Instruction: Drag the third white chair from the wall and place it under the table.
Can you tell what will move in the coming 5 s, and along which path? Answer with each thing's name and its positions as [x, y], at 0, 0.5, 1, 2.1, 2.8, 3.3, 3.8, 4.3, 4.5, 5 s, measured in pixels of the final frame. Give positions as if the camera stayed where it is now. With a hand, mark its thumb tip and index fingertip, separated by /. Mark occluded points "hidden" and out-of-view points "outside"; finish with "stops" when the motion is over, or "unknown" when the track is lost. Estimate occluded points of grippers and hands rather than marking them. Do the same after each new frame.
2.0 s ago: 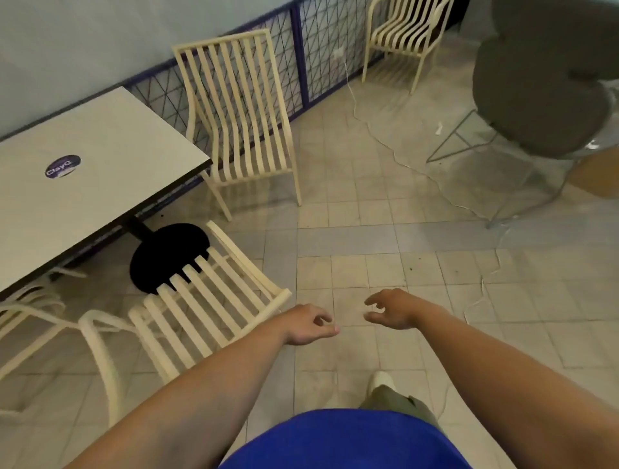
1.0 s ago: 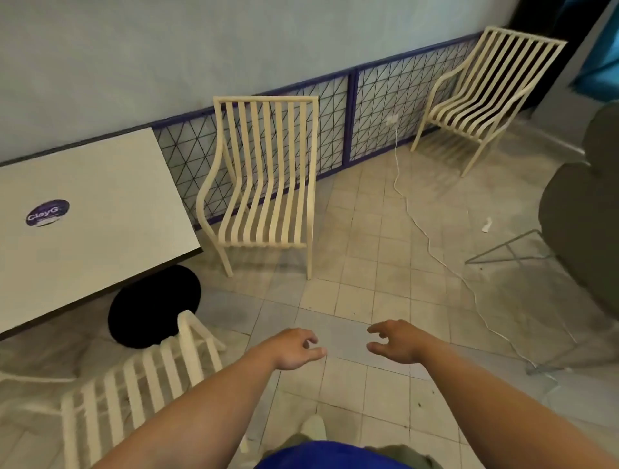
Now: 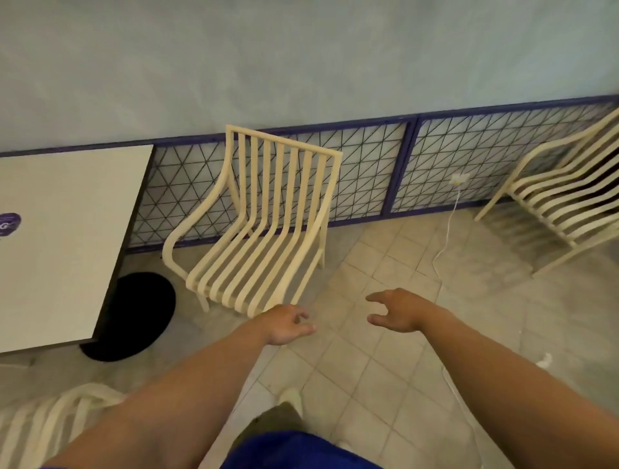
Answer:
white slatted armchair: [261, 234] [261, 234] [261, 224] [271, 234] [277, 226] [276, 226] [274, 221] [270, 205] [272, 197] [285, 184]
left hand: [317, 325]/[307, 316] [322, 232]/[313, 235] [315, 195]/[305, 203] [327, 219]/[313, 230] [324, 226]/[311, 236] [310, 246]/[295, 252] [305, 248]/[293, 253] [297, 240]/[288, 242] [290, 220]/[283, 225] [315, 189]/[307, 194]
right hand: [368, 316]/[367, 295] [355, 209]/[352, 198] [319, 152]/[310, 144] [305, 158]/[298, 146] [311, 159]/[304, 152] [314, 171]/[311, 163] [313, 175]/[312, 165] [320, 172]/[318, 170] [325, 170]/[315, 167] [339, 162]/[319, 151]

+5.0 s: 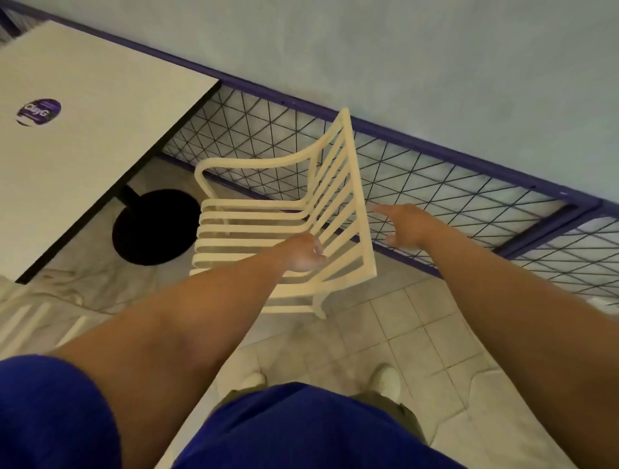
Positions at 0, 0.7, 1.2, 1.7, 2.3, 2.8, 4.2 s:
white slatted armchair: [295, 227] [313, 212] [306, 199] [312, 204] [306, 207] [283, 236] [284, 222]
left hand: [327, 258]/[320, 253] [378, 237]/[357, 228] [371, 210]/[353, 207] [367, 218]/[345, 199] [359, 237]/[339, 209] [322, 280]/[313, 247] [307, 296]/[299, 271]
right hand: [389, 238]/[371, 205] [399, 191]/[368, 171] [367, 156]/[337, 154] [358, 147]/[340, 170] [355, 159]/[336, 183] [347, 200]/[324, 219] [359, 186]/[332, 202]

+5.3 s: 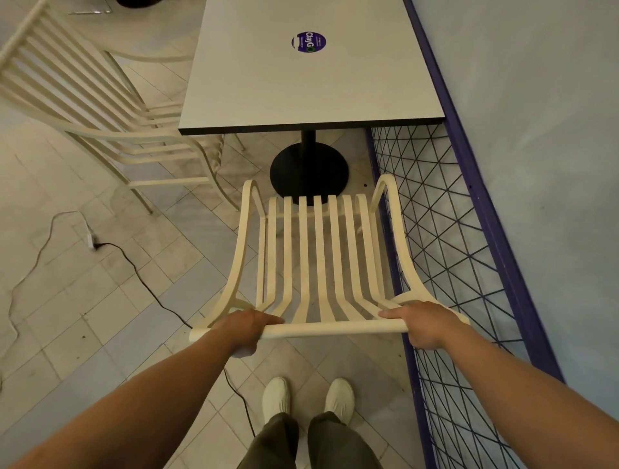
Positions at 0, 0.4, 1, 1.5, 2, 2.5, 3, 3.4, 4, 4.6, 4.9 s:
white slatted armchair: [322, 271] [322, 268] [324, 261] [326, 251] [329, 241] [332, 230] [332, 223] [332, 220] [335, 235] [334, 227] [334, 219]
left hand: [254, 346]/[284, 320] [257, 340]/[286, 316] [260, 329]/[289, 306] [265, 313]/[292, 292] [269, 296]/[297, 277] [281, 277]/[304, 258] [287, 266]/[307, 245] [283, 266]/[308, 245] [294, 290]/[319, 263] [293, 275]/[320, 252] [287, 264]/[316, 241]
right hand: [411, 334]/[377, 308] [411, 329]/[379, 303] [415, 315]/[380, 293] [414, 298]/[382, 278] [416, 287]/[381, 271] [422, 264]/[389, 249] [422, 255]/[390, 241] [424, 253]/[390, 239] [432, 271]/[397, 257] [430, 256]/[396, 243] [424, 249]/[391, 237]

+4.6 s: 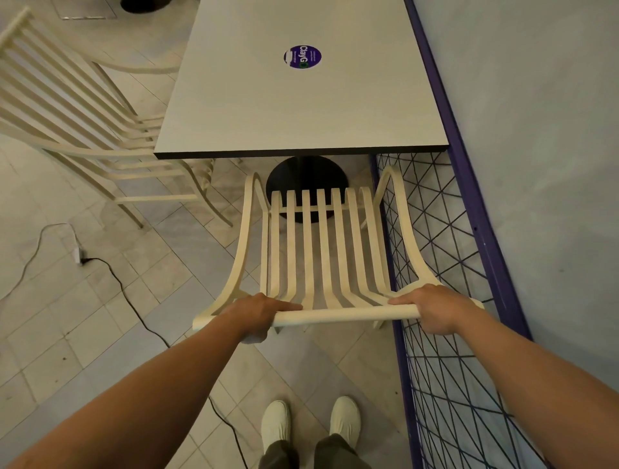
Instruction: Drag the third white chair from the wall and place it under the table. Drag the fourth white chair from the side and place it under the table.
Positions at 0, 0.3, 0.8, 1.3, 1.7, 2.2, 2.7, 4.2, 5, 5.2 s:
white slatted armchair: [325, 259] [325, 249] [328, 252] [331, 247] [331, 246] [302, 259] stops
left hand: [267, 331]/[299, 302] [261, 316]/[295, 289] [266, 316]/[298, 291] [273, 315]/[304, 288] [304, 312]/[300, 282] [266, 283]/[259, 262] [129, 225]/[131, 212] outside outside/[5, 24] [17, 35]/[40, 39]
right hand: [425, 316]/[387, 296] [418, 306]/[382, 288] [422, 313]/[384, 292] [428, 308]/[392, 286] [398, 309]/[386, 281] [307, 279]/[311, 264] [160, 215]/[175, 203] outside outside/[23, 41] [12, 47]/[45, 60]

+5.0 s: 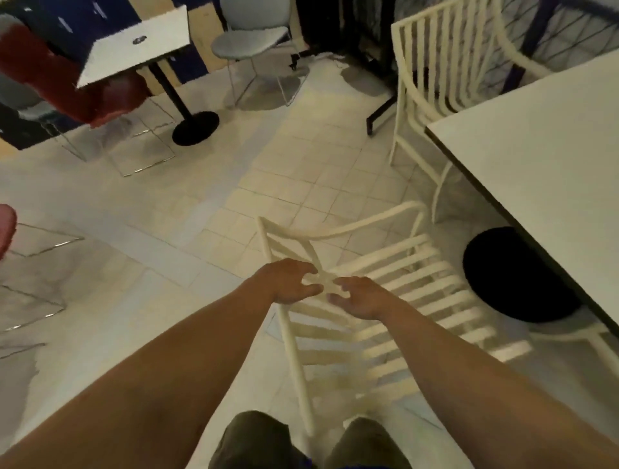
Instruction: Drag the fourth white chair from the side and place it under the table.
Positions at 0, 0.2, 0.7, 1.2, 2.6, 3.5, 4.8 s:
white slatted armchair: [372, 324] [372, 324] [372, 324] [361, 306] [394, 290] [397, 284] [410, 262]
left hand: [324, 286]/[315, 269] [340, 279]/[338, 264] [299, 283]/[313, 274] [280, 285]/[292, 282] [316, 247]/[340, 270] [324, 251]/[345, 269] [348, 250]/[365, 244]
right hand: [325, 295]/[335, 280] [335, 297]/[347, 288] [295, 299]/[326, 309] [289, 347]/[307, 323] [341, 330]/[352, 303] [348, 329]/[362, 305] [379, 313]/[386, 301]

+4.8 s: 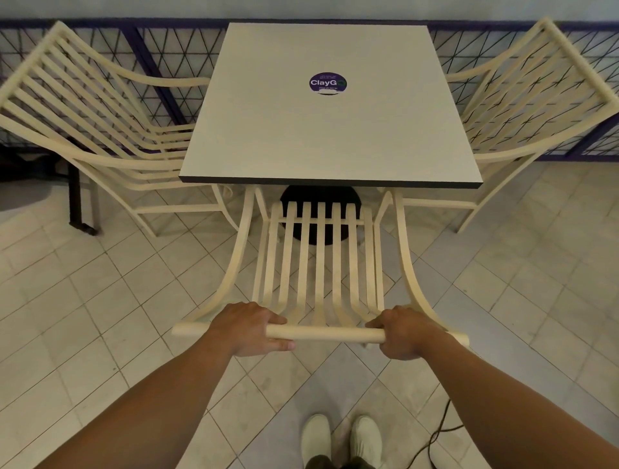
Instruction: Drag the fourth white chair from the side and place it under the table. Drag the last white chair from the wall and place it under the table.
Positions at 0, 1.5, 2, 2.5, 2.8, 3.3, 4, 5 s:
left hand: [298, 346]/[287, 318] [307, 344]/[296, 319] [303, 328]/[289, 308] [241, 399]/[212, 370] outside outside outside outside
right hand: [381, 344]/[363, 328] [392, 342]/[370, 321] [344, 312]/[344, 294] [267, 372]/[266, 334] outside/[64, 453] outside outside outside

